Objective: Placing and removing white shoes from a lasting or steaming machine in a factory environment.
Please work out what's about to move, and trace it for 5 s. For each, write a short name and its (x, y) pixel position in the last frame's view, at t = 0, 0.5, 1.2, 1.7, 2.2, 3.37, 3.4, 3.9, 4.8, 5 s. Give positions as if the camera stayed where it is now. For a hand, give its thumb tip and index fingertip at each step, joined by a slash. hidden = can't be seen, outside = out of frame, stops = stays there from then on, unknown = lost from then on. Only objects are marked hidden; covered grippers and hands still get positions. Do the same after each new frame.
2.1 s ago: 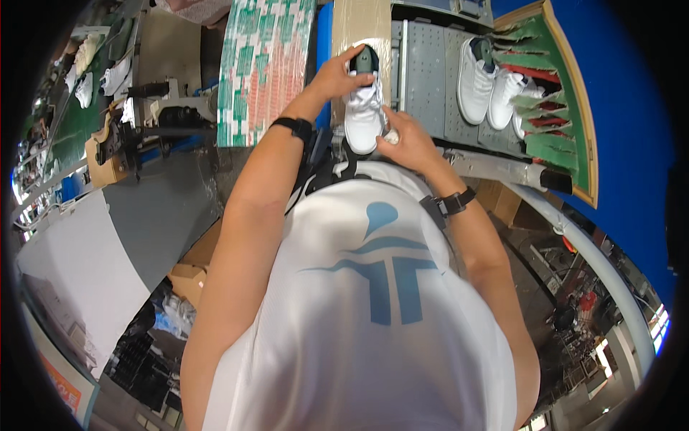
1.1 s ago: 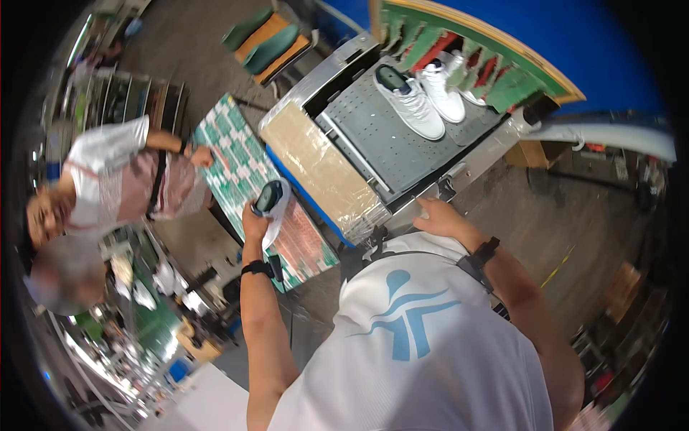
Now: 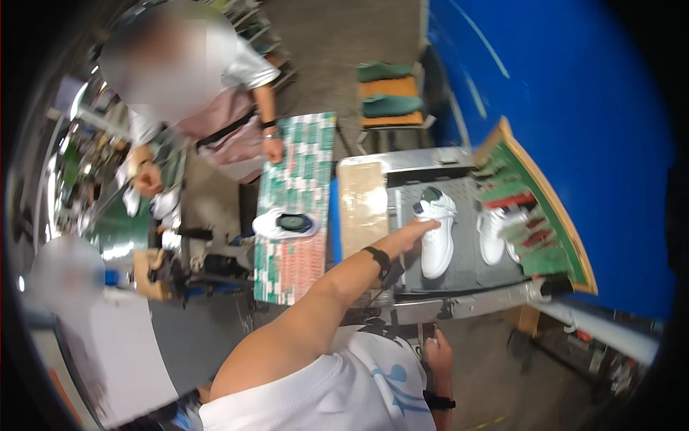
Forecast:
white sneaker on green last: (436, 232) (366, 274) (360, 279) (357, 276) (349, 279) (354, 278) (355, 277) (353, 279) (372, 281) (374, 281)
small lace hook tool: hidden hidden (383, 299) (375, 290) (368, 280) (375, 310) (375, 310) (382, 303) (395, 290) (394, 291)
left hand: (440, 227)/(439, 222) (382, 277)/(370, 257) (357, 262)/(354, 264) (325, 267)/(322, 269) (365, 252)/(365, 227) (357, 252)/(349, 256) (358, 256)/(351, 263) (361, 309)/(354, 316) (373, 263)/(357, 230) (378, 260)/(376, 234)
right hand: (425, 341)/(433, 330) (410, 299)/(408, 290) (375, 305)/(378, 276) (363, 300)/(363, 268) (355, 287)/(363, 268) (368, 319)/(366, 288) (368, 320)/(366, 288) (369, 268)/(364, 242) (387, 297)/(389, 264) (390, 298)/(390, 266)

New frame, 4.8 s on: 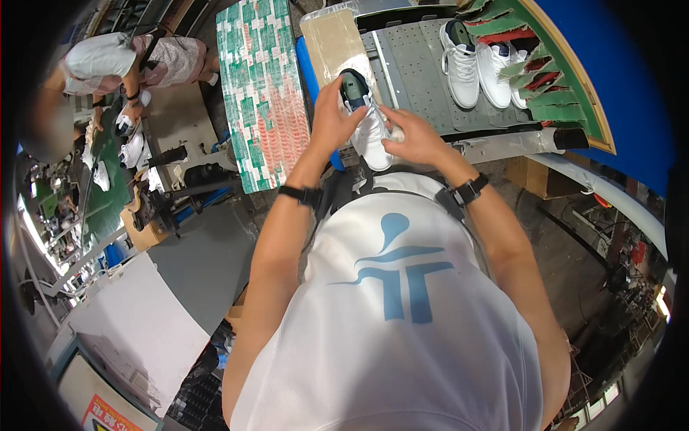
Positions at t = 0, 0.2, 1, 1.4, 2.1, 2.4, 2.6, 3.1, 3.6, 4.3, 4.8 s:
white sneaker on green last: (366, 122) (369, 126) (382, 140) (362, 152) (344, 159) (357, 147) (358, 147) (367, 138) (338, 120) (264, 75) (106, 163)
small lace hook tool: (394, 133) (394, 133) (392, 137) (402, 159) (386, 155) (379, 158) (391, 151) (395, 148) (419, 137) (424, 160) (434, 189)
left hand: (363, 108)/(337, 75) (368, 104)/(360, 76) (363, 102)/(356, 74) (364, 101)/(357, 75) (363, 100)/(356, 76) (362, 100)/(357, 75) (363, 100)/(358, 75) (363, 101)/(358, 76) (290, 130)/(302, 120) (259, 92)/(245, 76) (472, 62)/(431, 43)
right hand: (387, 141)/(381, 105) (391, 142)/(384, 106) (383, 146)/(380, 112) (394, 166)/(392, 128) (381, 165)/(372, 130) (376, 172)/(367, 136) (384, 166)/(375, 134) (389, 155)/(384, 122) (413, 139)/(414, 123) (416, 161)/(424, 146) (424, 188)/(437, 176)

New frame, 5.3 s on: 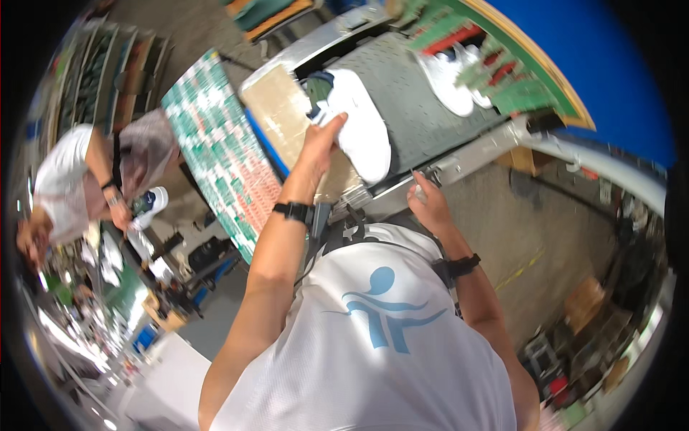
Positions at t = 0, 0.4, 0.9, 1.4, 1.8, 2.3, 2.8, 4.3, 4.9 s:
white sneaker on green last: (354, 124) (318, 181) (314, 178) (323, 169) (326, 170) (328, 182) (327, 177) stops
small lace hook tool: (419, 193) (365, 190) (370, 190) (354, 199) (347, 201) (337, 190) (365, 200) (350, 183) (369, 196)
left hand: (345, 115)/(345, 113) (319, 174)/(302, 172) (222, 155)/(228, 127) (338, 183)/(304, 170) (324, 181)/(317, 176) (323, 156)/(295, 125) (319, 154)/(297, 127) (319, 152)/(292, 125) (321, 152)/(291, 124)
right hand: (409, 195)/(416, 174) (360, 201)/(357, 180) (364, 203)/(358, 174) (349, 209)/(332, 176) (344, 208)/(322, 178) (331, 206)/(324, 177) (365, 215)/(339, 189) (349, 195)/(332, 161) (363, 210)/(349, 176)

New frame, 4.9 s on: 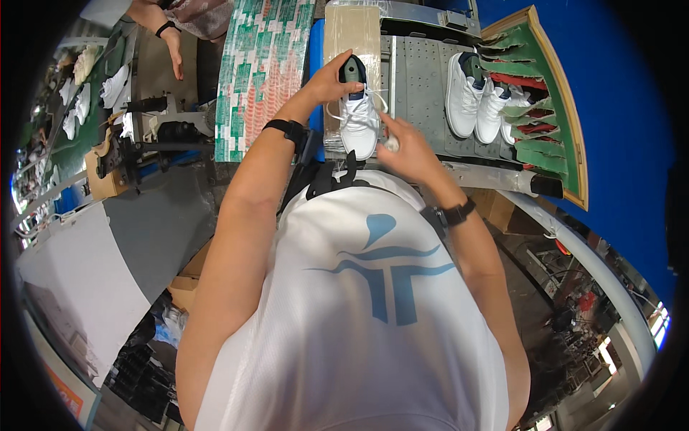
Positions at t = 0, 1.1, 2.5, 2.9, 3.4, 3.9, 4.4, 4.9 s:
white sneaker on green last: (357, 110) (355, 113) (353, 114) (357, 112) (356, 111) (340, 104) (287, 71) (283, 65)
white sneaker on green last: (464, 96) (464, 96) (464, 96) (464, 96) (464, 96) (464, 96) (464, 96) (487, 91)
small lace hook tool: (391, 142) (371, 141) (367, 138) (382, 153) (380, 146) (394, 130) (396, 153) (399, 188)
left hand: (363, 89)/(351, 53) (365, 93)/(352, 56) (363, 89)/(350, 54) (362, 89)/(350, 54) (359, 89)/(348, 56) (309, 96)/(305, 83) (273, 86)/(267, 59) (460, 100)/(434, 66)
right hand: (380, 151)/(382, 117) (365, 148)/(367, 111) (362, 143)/(360, 108) (373, 160)/(369, 126) (375, 153)/(378, 120) (389, 135)/(393, 118) (391, 155)/(399, 144) (394, 186)/(401, 176)

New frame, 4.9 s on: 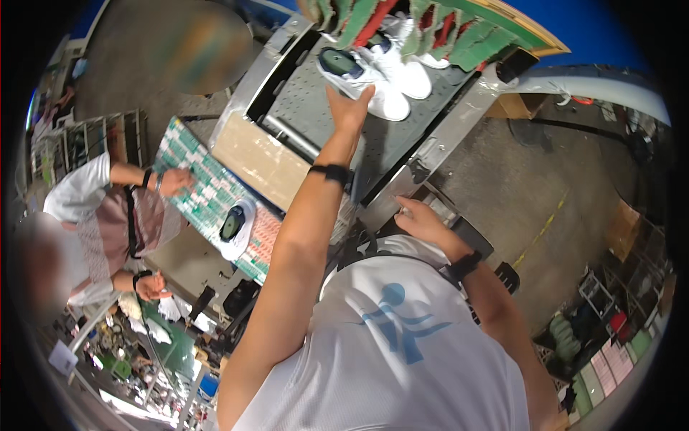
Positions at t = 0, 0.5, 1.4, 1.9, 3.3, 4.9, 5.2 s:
white sneaker on green last: (364, 86) (364, 92) (367, 84) (347, 105) (303, 226) (305, 211) (312, 214)
small lace hook tool: (405, 212) (434, 207) (448, 220) (442, 210) (331, 218) (351, 245) (337, 191)
left hand: (372, 89)/(326, 86) (349, 92)/(329, 89) (377, 70)/(332, 75) (341, 102)/(332, 99) (240, 227)/(239, 224) (297, 183)/(269, 166) (303, 183)/(272, 166)
right hand: (398, 218)/(398, 198) (427, 211)/(430, 194) (440, 222)/(446, 206) (435, 214)/(439, 194) (330, 219)/(298, 204) (356, 254)/(339, 238) (334, 205)/(317, 178)

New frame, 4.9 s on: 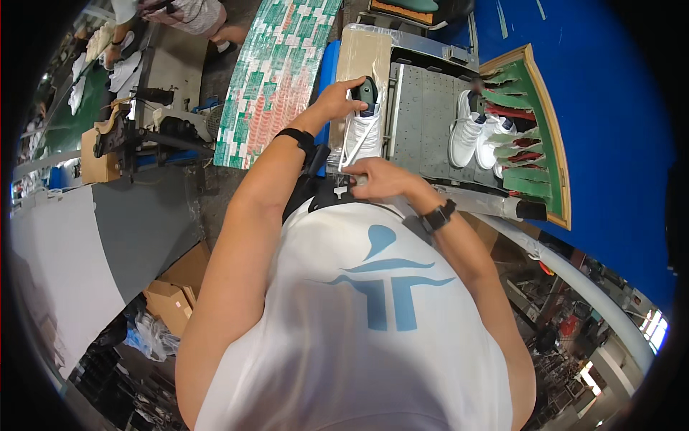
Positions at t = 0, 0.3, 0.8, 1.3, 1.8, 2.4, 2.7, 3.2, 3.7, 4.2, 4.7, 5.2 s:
small lace hook tool: (358, 179) (395, 140) (396, 162) (412, 205) (393, 147) (378, 155) (386, 168) (367, 167) (372, 158) (398, 158) (390, 172) (387, 171)
right hand: (360, 187)/(350, 168) (386, 144)/(392, 120) (387, 170)/(391, 142) (407, 212)/(403, 186) (385, 150)/(390, 124) (374, 157)/(376, 129) (379, 174)/(376, 146) (364, 173)/(362, 145) (371, 161)/(369, 133) (389, 161)/(391, 138) (386, 175)/(390, 147) (384, 172)/(386, 144)

